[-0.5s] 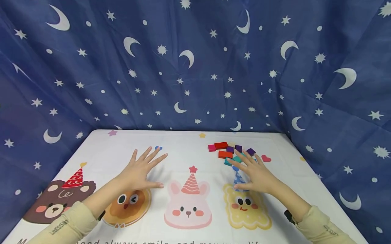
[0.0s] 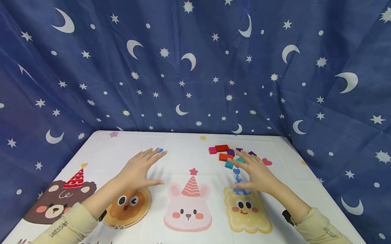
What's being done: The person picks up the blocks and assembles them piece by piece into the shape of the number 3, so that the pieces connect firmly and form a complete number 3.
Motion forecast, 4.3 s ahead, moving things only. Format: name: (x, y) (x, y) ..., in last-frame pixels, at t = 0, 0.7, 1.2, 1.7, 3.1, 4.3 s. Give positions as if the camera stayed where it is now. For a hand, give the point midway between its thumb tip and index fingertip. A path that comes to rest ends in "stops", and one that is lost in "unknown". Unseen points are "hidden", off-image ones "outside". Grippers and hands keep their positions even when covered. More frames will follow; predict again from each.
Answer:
left hand: (165, 167) (175, 158) (183, 162) (199, 165) (235, 159) (238, 164)
right hand: (231, 173) (232, 167) (233, 163) (240, 160) (253, 166) (253, 166)

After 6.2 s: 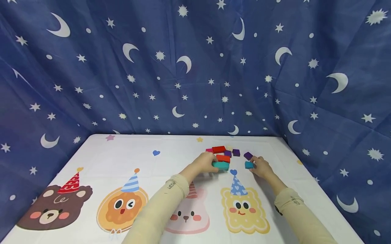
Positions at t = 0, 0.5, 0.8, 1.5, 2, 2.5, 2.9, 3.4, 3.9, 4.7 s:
long teal block: (221, 165) (208, 166) (199, 168) (180, 172) stops
small blue square block: (249, 165) (247, 165) (241, 165) (223, 169) (207, 171) (198, 170) (193, 170) stops
left hand: (217, 167) (205, 168) (196, 170) (177, 173) stops
right hand: (251, 166) (249, 166) (241, 167) (224, 170) (208, 173) (198, 171) (194, 171) stops

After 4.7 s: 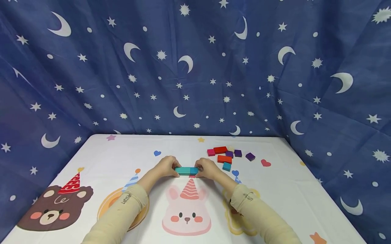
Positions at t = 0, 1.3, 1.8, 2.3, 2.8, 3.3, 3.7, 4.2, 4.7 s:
right hand: (194, 173) (193, 170) (195, 166) (198, 168) (207, 166) (215, 166) (221, 166) (228, 163) (237, 160)

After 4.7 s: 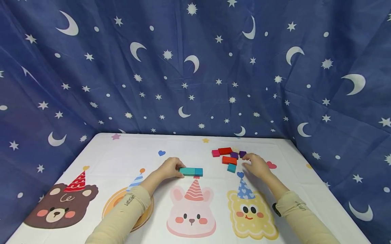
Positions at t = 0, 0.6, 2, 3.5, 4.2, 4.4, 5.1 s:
purple square block: (256, 158) (256, 158) (255, 158) (255, 158) (253, 155) (251, 153) (242, 150)
right hand: (242, 162) (249, 159) (255, 158) (255, 160) (254, 157) (252, 155) (240, 148)

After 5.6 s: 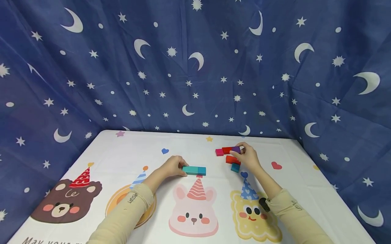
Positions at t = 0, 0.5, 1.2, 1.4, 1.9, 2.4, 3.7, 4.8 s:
purple square block: (236, 150) (225, 153) (216, 154) (213, 157) (209, 161) (207, 162) (207, 164) (207, 165)
right hand: (233, 150) (221, 152) (214, 153) (212, 155) (207, 159) (206, 160) (205, 163) (207, 159)

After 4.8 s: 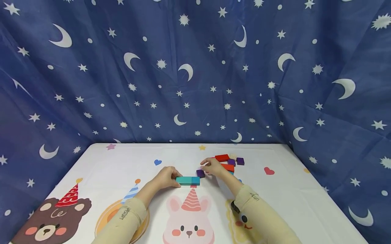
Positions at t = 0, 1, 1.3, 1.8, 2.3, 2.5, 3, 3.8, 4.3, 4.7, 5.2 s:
right hand: (200, 167) (220, 157) (225, 157) (236, 156) (243, 157) (243, 159) (243, 162) (241, 162) (242, 161) (243, 159) (242, 157)

